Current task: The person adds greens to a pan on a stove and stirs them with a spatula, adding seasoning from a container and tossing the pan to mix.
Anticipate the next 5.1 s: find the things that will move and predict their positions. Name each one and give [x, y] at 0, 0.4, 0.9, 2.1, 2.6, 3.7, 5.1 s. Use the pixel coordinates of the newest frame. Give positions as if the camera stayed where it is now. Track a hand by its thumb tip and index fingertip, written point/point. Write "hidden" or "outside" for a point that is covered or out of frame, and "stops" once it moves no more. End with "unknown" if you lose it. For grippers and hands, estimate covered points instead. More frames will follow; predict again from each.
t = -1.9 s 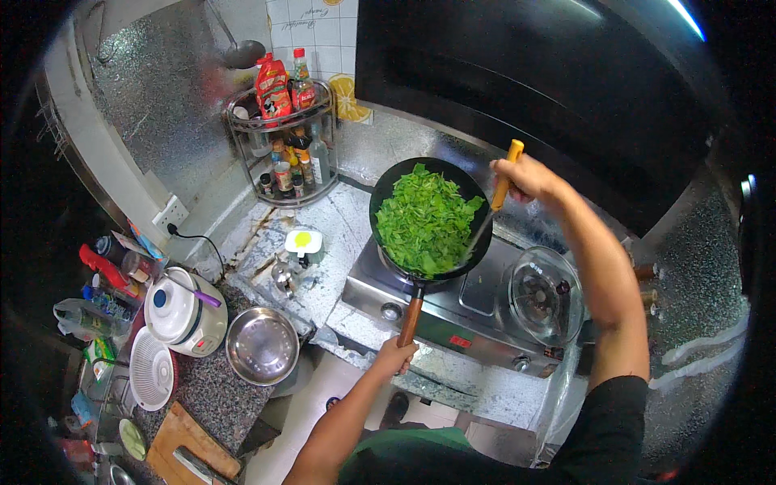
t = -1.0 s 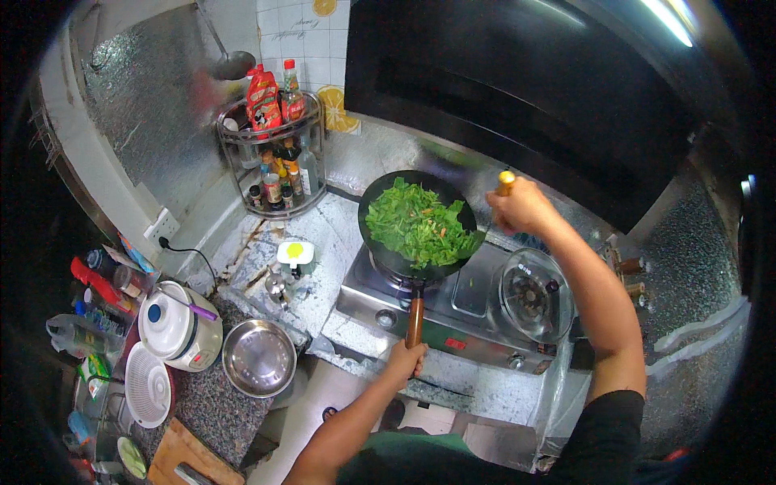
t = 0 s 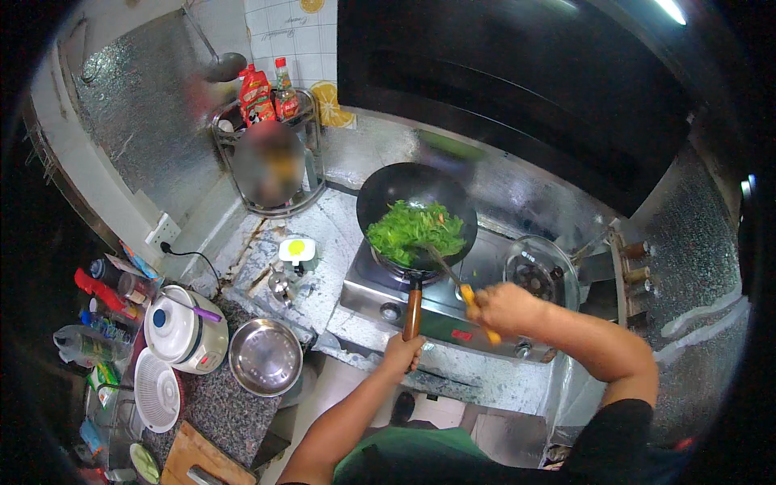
pile of leafy greens: [416, 232] [415, 220] [398, 221] [399, 218] [400, 234] [416, 227] [416, 228]
metal spatula with yellow handle: [457, 284] [501, 208] [442, 241] [453, 226] [458, 288] [467, 245] [473, 231]
right hand: [485, 322]/[477, 314] [517, 191]/[518, 197] [463, 282]/[454, 272] [459, 247]/[456, 237] [490, 338]/[474, 326] [484, 263]/[481, 250] [498, 258]/[493, 247]

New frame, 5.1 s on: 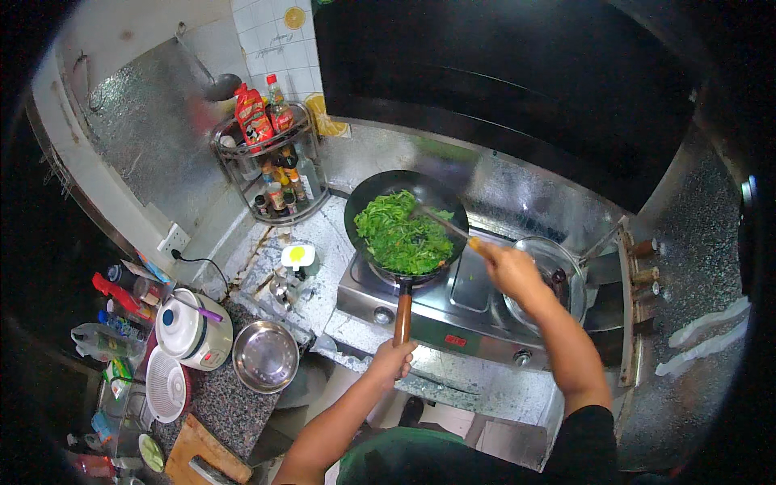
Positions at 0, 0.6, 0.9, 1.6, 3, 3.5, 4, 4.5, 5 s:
black wok with wooden handle: [406, 224] [404, 225] [409, 225] [406, 227] [381, 271] [373, 267] [376, 245] [400, 230] [407, 230]
pile of leafy greens: [403, 233] [404, 230] [410, 231] [409, 234] [396, 212] [390, 220] [381, 226] [397, 237] [405, 240]
metal spatula with yellow handle: [461, 234] [455, 256] [446, 269] [445, 245] [617, 383] [604, 382] [577, 366] [435, 276] [451, 278]
left hand: [415, 343]/[409, 348] [418, 343]/[411, 348] [420, 345]/[412, 349] [410, 336]/[409, 342] [356, 396]/[347, 410] [353, 388]/[343, 399] [351, 370]/[348, 375] [385, 332]/[382, 334] [389, 333]/[386, 335]
right hand: [488, 262]/[483, 251] [480, 283]/[477, 270] [463, 296]/[465, 281] [461, 274]/[460, 262] [583, 460]/[600, 443] [572, 455]/[591, 437] [559, 441]/[576, 419] [454, 310]/[458, 295] [473, 313]/[475, 299]

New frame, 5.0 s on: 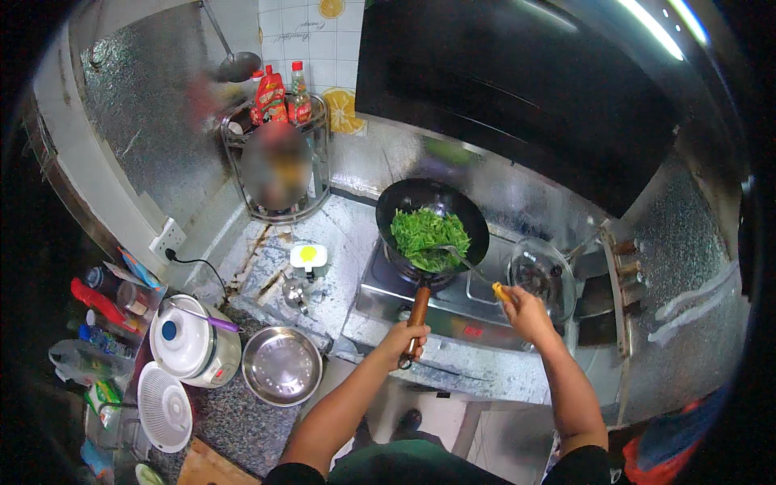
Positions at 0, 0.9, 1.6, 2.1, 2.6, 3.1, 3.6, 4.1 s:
seasoning box with white and yellow lid: [308, 257] [308, 257] [308, 260] [319, 279] [361, 368] [355, 372] [354, 370] [361, 344]
small seasoning spoon: hidden hidden hidden [311, 272] [350, 330] [351, 350] [342, 352] [418, 298]
left hand: [429, 326]/[424, 329] [335, 318]/[337, 325] [311, 268]/[320, 279] [319, 309]/[325, 315] [367, 403]/[358, 388] [361, 411]/[355, 401] [356, 408]/[361, 397] [357, 388]/[351, 375]
right hand: [506, 301]/[504, 289] [520, 298]/[517, 279] [553, 370]/[555, 361] [496, 353]/[495, 345] [387, 340]/[367, 330] [377, 366]/[355, 354] [383, 367]/[363, 355] [447, 310]/[436, 299]

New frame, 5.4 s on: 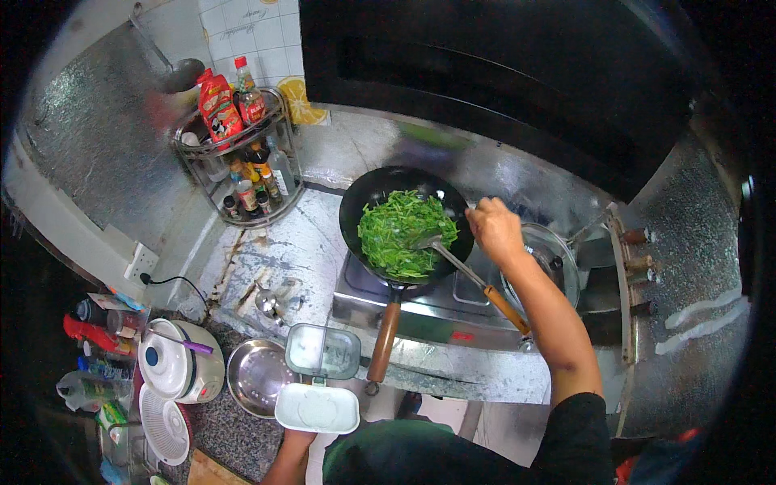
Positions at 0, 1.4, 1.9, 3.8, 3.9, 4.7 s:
seasoning box with white and yellow lid: [321, 367] [348, 381] [347, 382] [272, 328] [264, 320] [250, 285]
small seasoning spoon: [452, 204] [334, 366] [331, 361] [275, 317] [263, 316] hidden
left hand: [312, 404]/[313, 389] [354, 421]/[355, 409] [353, 421]/[353, 410] [274, 358]/[285, 358] [261, 346]/[277, 350] [251, 292]/[260, 301]
right hand: [475, 220]/[473, 213] [366, 387]/[355, 373] [365, 382]/[353, 370] [342, 346]/[321, 320] [363, 341]/[346, 314] [506, 318]/[509, 287]

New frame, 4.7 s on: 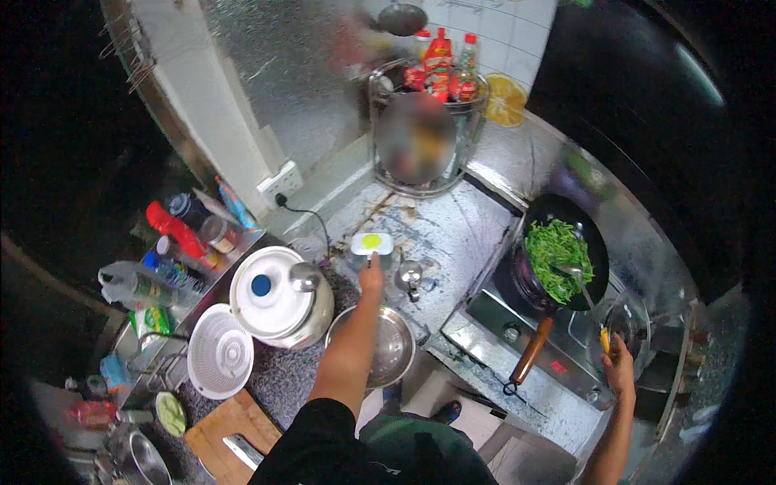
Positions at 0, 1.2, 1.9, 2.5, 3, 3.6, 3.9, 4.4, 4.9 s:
metal spatula with yellow handle: [594, 312] [593, 315] [593, 315] [593, 315] [593, 315] [593, 315] [593, 315] [593, 315] [609, 316]
metal ladle with purple handle: [306, 278] [347, 279] [313, 338] [247, 313] [253, 314] [254, 321] stops
left hand: [373, 255]/[374, 266] [358, 292]/[357, 294] [302, 346]/[299, 335] [247, 313]/[249, 300] [258, 320]/[256, 311] [242, 337]/[243, 321] [274, 405]/[271, 399] [389, 400]/[389, 388] [535, 356]/[529, 355]
right hand: [603, 361]/[614, 336] [625, 366]/[633, 354] [419, 374]/[409, 380] [400, 369]/[400, 375] [421, 360]/[422, 365] [352, 334]/[352, 331] [341, 318]/[340, 315] [416, 394]/[415, 381] [622, 364]/[622, 339]

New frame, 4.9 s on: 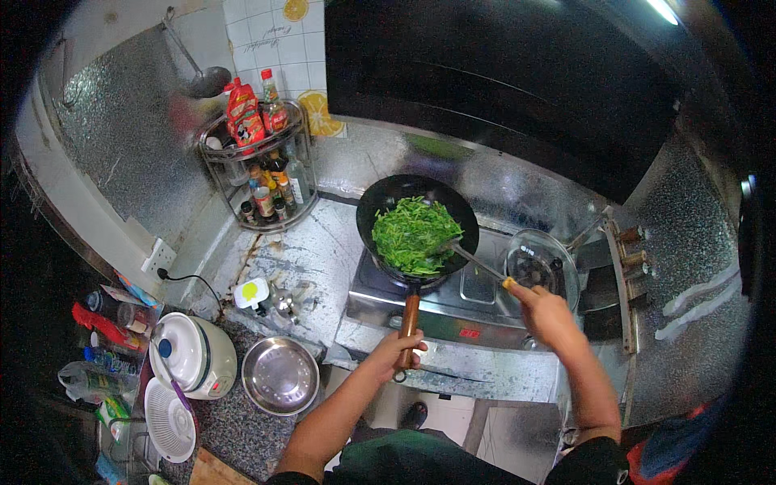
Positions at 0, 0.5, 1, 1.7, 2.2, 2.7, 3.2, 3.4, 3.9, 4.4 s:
black wok with wooden handle: [417, 229] [424, 241] [416, 264] [424, 227] [428, 237] [420, 232] [427, 232] [420, 231] stops
pile of leafy greens: [415, 235] [414, 245] [428, 211] [414, 231] [420, 246] [416, 241] [424, 238] [417, 238] stops
metal spatula with yellow handle: [489, 269] [515, 265] [624, 286] [606, 290] [515, 270] [467, 273] [479, 267] [477, 266] [455, 261] [494, 274]
left hand: [421, 335]/[421, 336] [431, 344]/[422, 346] [407, 384]/[396, 396] [430, 313]/[416, 330] [423, 335]/[417, 337] [428, 334]/[422, 335] [425, 326]/[424, 331] [405, 325]/[416, 333] [388, 405]/[393, 407] [390, 420]/[389, 416]
right hand: [528, 311]/[514, 286] [552, 309]/[546, 286] [621, 367]/[630, 341] [606, 354]/[614, 330] [535, 305]/[534, 286] [501, 303]/[496, 293] [506, 300]/[501, 288] [504, 290]/[498, 280] [497, 292]/[491, 277] [525, 305]/[518, 292]

